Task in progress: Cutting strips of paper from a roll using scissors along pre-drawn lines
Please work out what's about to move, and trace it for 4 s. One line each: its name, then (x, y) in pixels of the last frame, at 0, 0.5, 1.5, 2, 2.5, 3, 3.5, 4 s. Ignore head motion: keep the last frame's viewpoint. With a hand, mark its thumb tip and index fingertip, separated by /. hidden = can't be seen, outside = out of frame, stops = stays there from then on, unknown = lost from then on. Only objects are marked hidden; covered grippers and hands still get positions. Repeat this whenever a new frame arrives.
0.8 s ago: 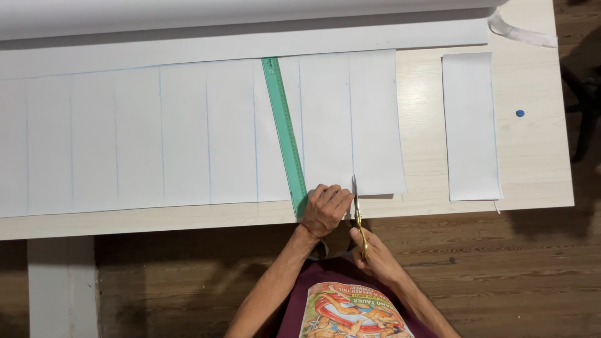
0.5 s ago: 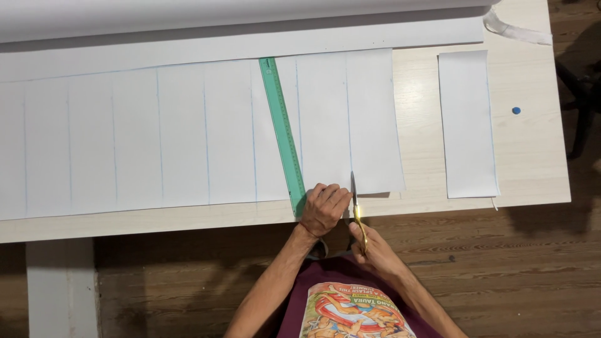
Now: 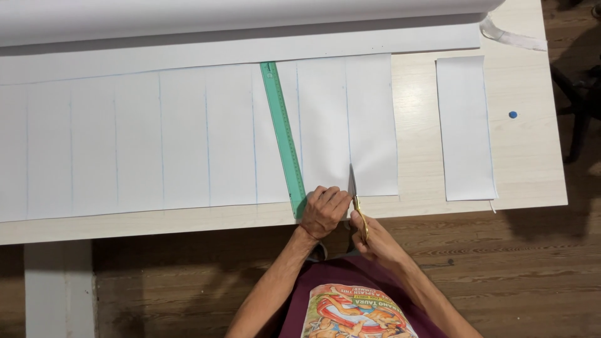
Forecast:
gold-handled scissors: (357, 204) (356, 195) (355, 181) (355, 163) (353, 144) (352, 126) (350, 107) (348, 85)
left hand: (350, 197)/(346, 202) (352, 198)/(348, 200) (337, 221)/(345, 203) (364, 221)/(341, 216) (363, 220)/(345, 211) (366, 220)/(354, 198) (365, 220)/(357, 193) (365, 220)/(357, 192)
right hand: (353, 211)/(349, 229) (352, 201)/(344, 220) (349, 187)/(341, 206) (348, 168)/(342, 187) (347, 149)/(339, 167) (344, 129)/(339, 149) (342, 109)/(341, 131) (342, 88)/(349, 111)

